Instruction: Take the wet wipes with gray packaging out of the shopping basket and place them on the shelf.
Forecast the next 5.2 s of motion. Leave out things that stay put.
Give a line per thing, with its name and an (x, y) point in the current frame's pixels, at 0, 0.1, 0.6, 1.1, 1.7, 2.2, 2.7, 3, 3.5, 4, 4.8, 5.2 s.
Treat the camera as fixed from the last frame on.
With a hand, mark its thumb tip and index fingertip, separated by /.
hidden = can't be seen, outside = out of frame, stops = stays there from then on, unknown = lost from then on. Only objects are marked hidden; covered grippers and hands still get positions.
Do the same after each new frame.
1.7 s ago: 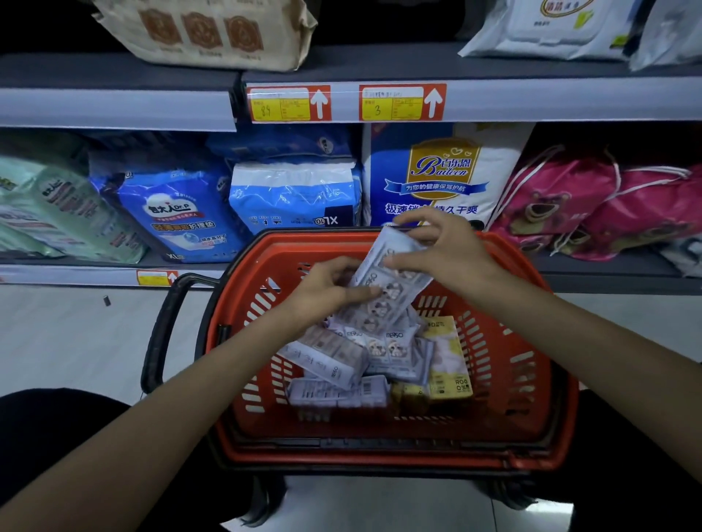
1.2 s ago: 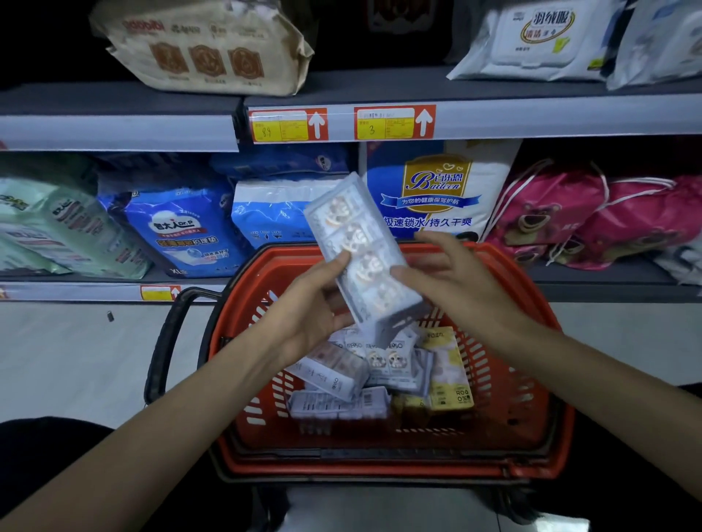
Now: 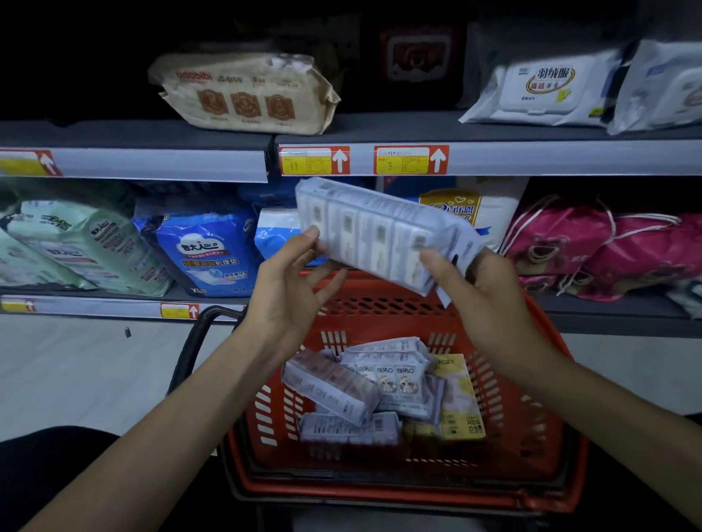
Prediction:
gray wet wipes multipack: (384, 236) (388, 230) (386, 130) outside outside outside stops
gray wet wipes multipack: (330, 386) (330, 386) (330, 386) (330, 386) (330, 386) (330, 386) (330, 386) (330, 386) (346, 386) (343, 388) (378, 352) (346, 328)
left hand: (319, 234)/(316, 251) (316, 234)/(314, 252) (320, 161)/(288, 140) outside outside outside (325, 128)/(296, 85) (367, 285)/(348, 236) (336, 405)/(343, 353) (324, 412)/(345, 361) (355, 342)/(379, 337) (327, 297)/(350, 319)
right hand: (429, 252)/(417, 245) (436, 243)/(422, 235) (466, 151)/(447, 129) outside outside outside (400, 190)/(418, 83) (429, 336)/(423, 251) (421, 442)/(408, 413) (441, 429)/(421, 417) (437, 374)/(435, 348) (416, 378)/(407, 343)

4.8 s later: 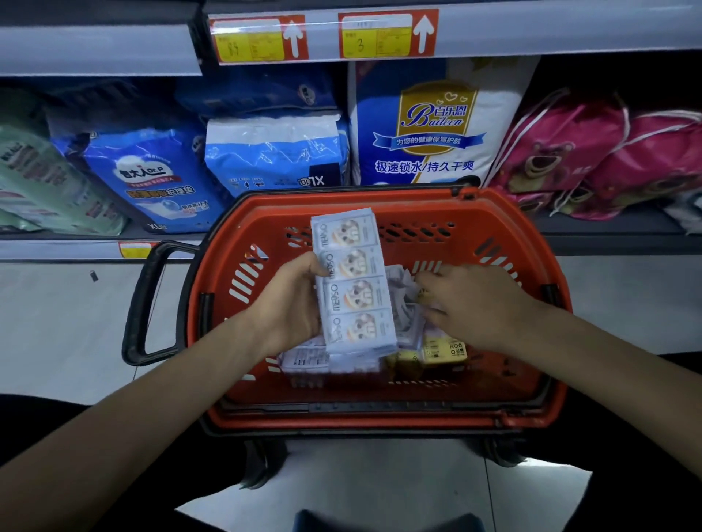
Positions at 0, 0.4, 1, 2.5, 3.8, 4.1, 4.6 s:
gray wet wipes multipack: (353, 283) (314, 258) (291, 229) (251, 162) hidden hidden hidden
left hand: (327, 273)/(356, 267) (291, 224)/(320, 247) (283, 199)/(317, 227) (224, 75)/(317, 110) unknown
right hand: (419, 302)/(417, 276) (396, 308)/(386, 271) (395, 286)/(392, 261) (289, 336)/(300, 159) unknown

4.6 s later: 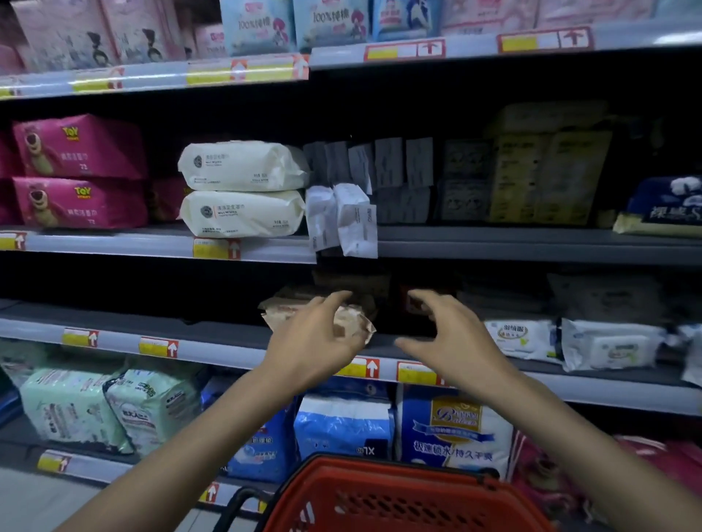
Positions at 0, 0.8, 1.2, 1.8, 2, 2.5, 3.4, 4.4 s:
gray wet wipes multipack: outside outside outside outside outside (398, 526) (412, 506) (429, 411)
left hand: (366, 332)/(354, 287) outside/(393, 529) outside outside outside outside/(395, 530) (400, 477)/(405, 519) (423, 429)/(388, 391)
right hand: (394, 349)/(408, 292) outside outside outside outside (432, 527)/(443, 468) outside/(429, 491) (454, 445)/(458, 401)

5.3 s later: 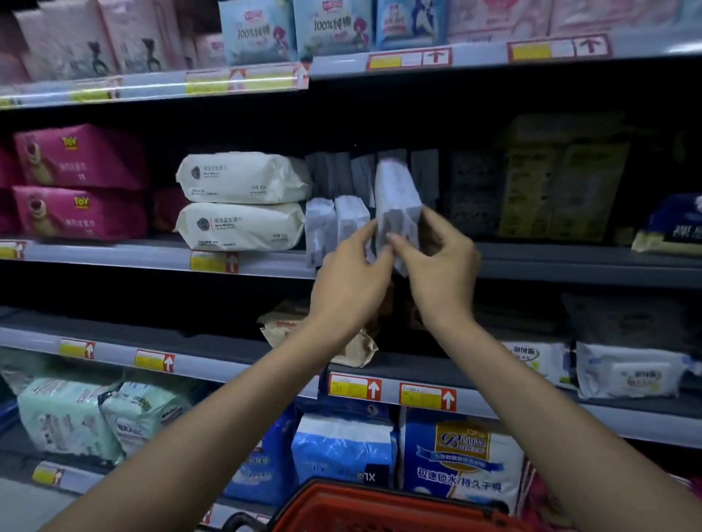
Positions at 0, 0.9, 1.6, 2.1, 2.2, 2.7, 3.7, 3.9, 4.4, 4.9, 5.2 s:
gray wet wipes multipack: (396, 208) (387, 235) stops
left hand: (393, 244)/(378, 209) (384, 304)/(370, 252) (396, 512)/(386, 431) outside outside outside outside outside outside outside outside
right hand: (393, 237)/(402, 218) (384, 289)/(409, 229) outside/(445, 451) outside outside outside outside outside outside outside outside

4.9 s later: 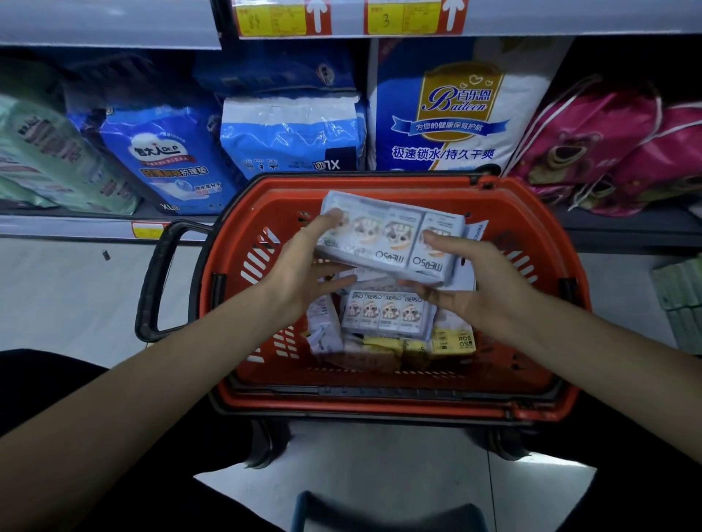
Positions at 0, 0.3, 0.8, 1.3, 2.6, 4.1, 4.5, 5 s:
gray wet wipes multipack: (393, 238) (387, 236) (363, 251) (391, 197) hidden hidden hidden hidden
gray wet wipes multipack: (324, 325) (324, 325) (324, 325) (324, 325) (324, 325) (324, 325) (324, 325) (321, 310)
left hand: (346, 223)/(344, 229) (345, 226)/(340, 223) (324, 221)/(324, 230) (291, 157)/(329, 197) unknown
right hand: (423, 242)/(416, 237) (402, 248)/(409, 238) (404, 280)/(399, 230) (424, 225)/(429, 203) unknown

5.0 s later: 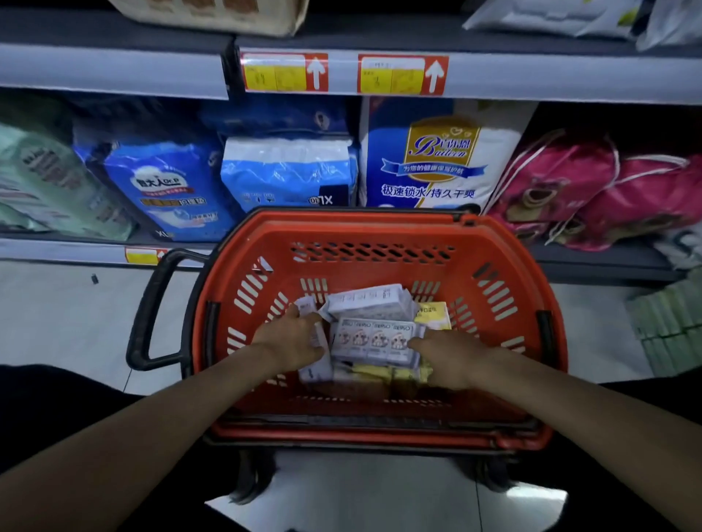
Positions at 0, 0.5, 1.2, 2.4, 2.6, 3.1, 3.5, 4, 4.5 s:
gray wet wipes multipack: (313, 340) (312, 336) (318, 349) (396, 255) (406, 251) (378, 239) (333, 248) (346, 265) (363, 235)
left hand: (323, 350)/(320, 314) (324, 369)/(326, 336) (327, 326)/(331, 331) (345, 241)/(357, 265) (360, 242)/(373, 262) (319, 205)/(327, 214) (298, 198)/(316, 214) (291, 185)/(345, 209) (285, 167)/(332, 188)
right hand: (431, 370)/(410, 336) (436, 383)/(415, 371) (415, 370)/(398, 327) (433, 236)/(437, 228) (452, 215)/(449, 218) (422, 255)/(420, 245) (393, 308)/(406, 224) (377, 330)/(370, 325) (423, 265)/(408, 249)

